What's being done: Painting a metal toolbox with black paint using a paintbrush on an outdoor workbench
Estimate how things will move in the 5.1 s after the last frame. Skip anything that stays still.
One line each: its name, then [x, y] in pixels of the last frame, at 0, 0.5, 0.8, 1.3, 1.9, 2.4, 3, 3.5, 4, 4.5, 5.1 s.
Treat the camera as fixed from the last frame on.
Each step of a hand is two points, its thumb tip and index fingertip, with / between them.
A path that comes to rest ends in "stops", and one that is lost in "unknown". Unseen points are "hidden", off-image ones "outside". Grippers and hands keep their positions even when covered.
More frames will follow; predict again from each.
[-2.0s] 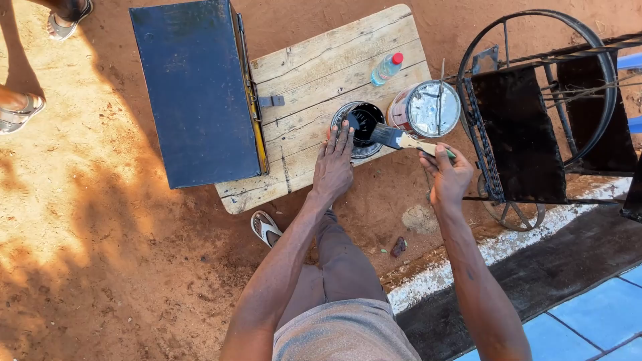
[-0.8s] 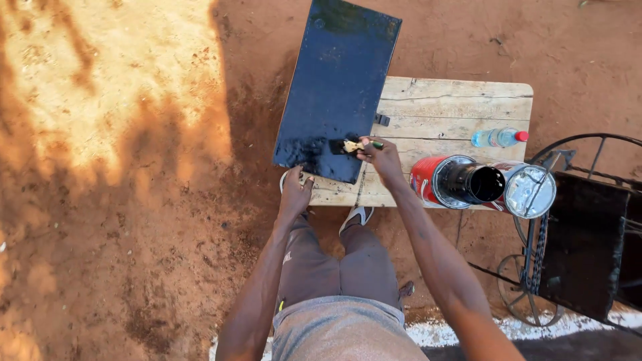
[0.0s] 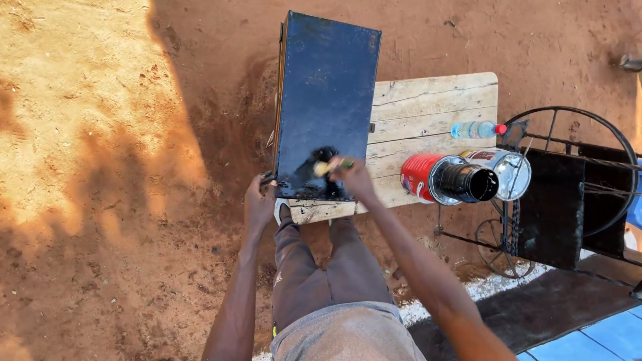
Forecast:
paintbrush with wooden handle: [326, 167] [360, 175] [359, 160] [329, 213] [343, 157] [354, 114] [290, 207] [339, 180] [385, 165] [310, 232] [308, 174]
left hand: [272, 180]/[271, 173] [299, 198]/[297, 193] [310, 218]/[307, 211] [309, 231]/[304, 223] [292, 239]/[285, 230] [282, 257]/[279, 246] [278, 260]/[273, 250] [280, 259]/[277, 250] [271, 276]/[271, 268] [271, 271]/[269, 261] [270, 229]/[269, 221]
right hand: [335, 164]/[331, 170] [361, 186]/[356, 178] [377, 150]/[362, 159] [331, 218]/[327, 210] [349, 165]/[347, 152] [364, 110]/[361, 106] [304, 202]/[297, 197] [345, 189]/[341, 184] [395, 164]/[392, 161] [322, 228]/[317, 220] [316, 186]/[310, 181]

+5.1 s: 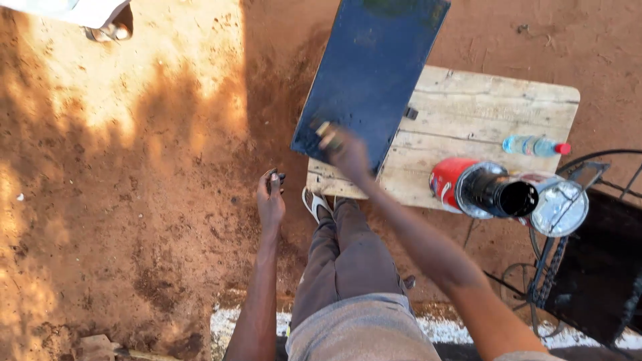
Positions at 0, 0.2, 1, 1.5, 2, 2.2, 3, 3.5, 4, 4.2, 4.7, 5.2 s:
paintbrush with wooden handle: [325, 131] [307, 134] [324, 99] [343, 56] outside outside outside [413, 68] [389, 74] [396, 42] [348, 42] outside
left hand: [273, 175]/[276, 169] [264, 162]/[267, 156] [269, 142]/[265, 143] [268, 103]/[267, 103] [166, 31]/[179, 37] [157, 8]/[174, 19] outside outside outside outside outside outside
right hand: [329, 146]/[325, 139] [317, 134]/[318, 129] [333, 104]/[328, 92] [347, 81]/[341, 84] outside outside outside [407, 59]/[409, 57] [373, 81]/[373, 75] [400, 22]/[390, 37] [338, 34]/[339, 40] outside

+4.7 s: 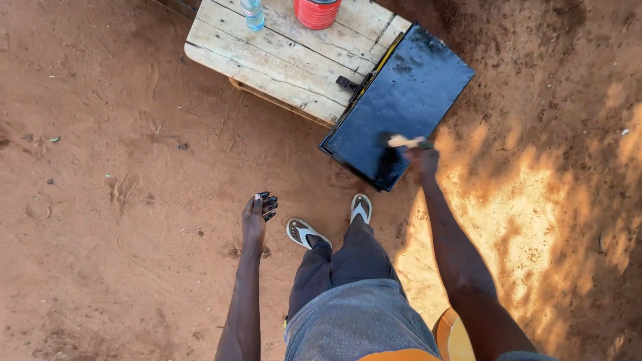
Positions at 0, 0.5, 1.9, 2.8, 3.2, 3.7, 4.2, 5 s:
paintbrush with wooden handle: [402, 141] [314, 143] outside outside outside outside [366, 11] [402, 129]
left hand: [258, 197]/[268, 193] [222, 170]/[234, 167] outside/[233, 0] outside outside outside outside [319, 68]/[317, 75]
right hand: [410, 148]/[410, 144] [325, 143]/[322, 136] outside outside outside outside [380, 24]/[377, 26] [418, 145]/[413, 142]

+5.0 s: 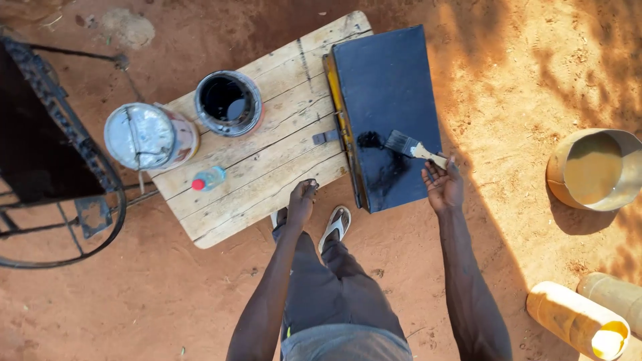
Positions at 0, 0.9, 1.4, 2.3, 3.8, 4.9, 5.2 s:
paintbrush with wooden handle: [420, 152] [448, 123] [427, 120] [416, 119] [431, 123] [425, 133] [417, 151]
dark metal toolbox: [387, 119] [384, 119] [355, 128] [373, 116] [388, 113] [379, 116] [378, 114]
left hand: [313, 182]/[313, 180] [337, 143]/[341, 147] [304, 138]/[306, 148] [334, 118]/[325, 123] [344, 134]/[334, 130] stops
right hand: [450, 158]/[440, 154] [478, 121]/[464, 121] [453, 116]/[440, 115] [451, 108]/[436, 109] [441, 110]/[436, 113] [439, 129]/[437, 138] [422, 161]/[420, 162]

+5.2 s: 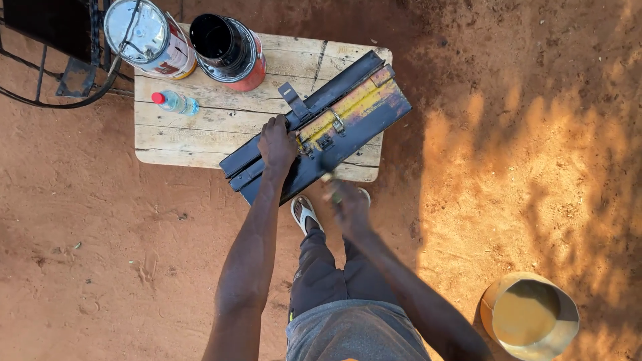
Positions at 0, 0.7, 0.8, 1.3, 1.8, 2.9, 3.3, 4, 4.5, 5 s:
paintbrush with wooden handle: [328, 179] [296, 167] [307, 153] [295, 154] [291, 163] [364, 100] [314, 127] [344, 120] [371, 123] [389, 132]
dark metal toolbox: [317, 130] [317, 133] [316, 136] [314, 131] [316, 137] [309, 138] [313, 135] [322, 145] [321, 148] [323, 156]
left hand: [293, 131]/[284, 123] [278, 134]/[278, 122] [262, 145]/[260, 129] [289, 179]/[268, 158] [288, 179]/[266, 155] [265, 197]/[240, 174] [292, 168]/[270, 150] [315, 167]/[308, 158] [292, 184]/[270, 173] [316, 171]/[304, 158]
right hand: [327, 190]/[324, 190] [297, 173]/[294, 162] [310, 156]/[306, 154] [298, 155]/[298, 147] [298, 160]/[292, 157] [375, 94]/[376, 96] [324, 130]/[319, 120] [362, 120]/[357, 110] [369, 130]/[369, 119] [398, 136]/[396, 129]

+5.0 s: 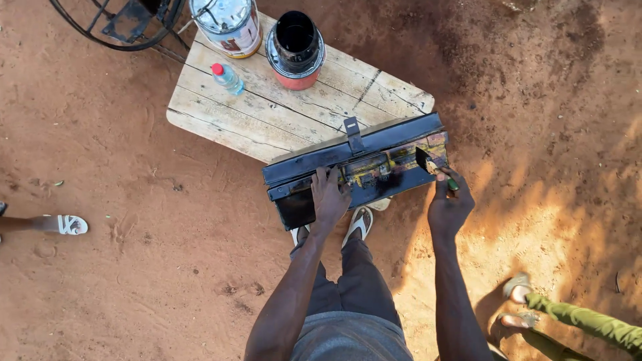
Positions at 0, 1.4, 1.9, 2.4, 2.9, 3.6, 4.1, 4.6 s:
paintbrush with wooden handle: [435, 168] [354, 191] [329, 191] [326, 194] [328, 196] [355, 177] [332, 184] [408, 99]
left hand: [346, 183]/[338, 167] [338, 226]/[346, 214] [294, 204]/[285, 183] [287, 199]/[279, 178] [287, 197]/[279, 174] [288, 195]/[281, 178] [287, 194]/[283, 179] [290, 186]/[280, 174]
right hand: [442, 175]/[442, 168] [363, 194]/[360, 187] [341, 191]/[336, 189] [332, 196]/[329, 188] [334, 198]/[329, 195] [354, 182]/[352, 170] [333, 193]/[326, 183] [425, 98]/[417, 94]

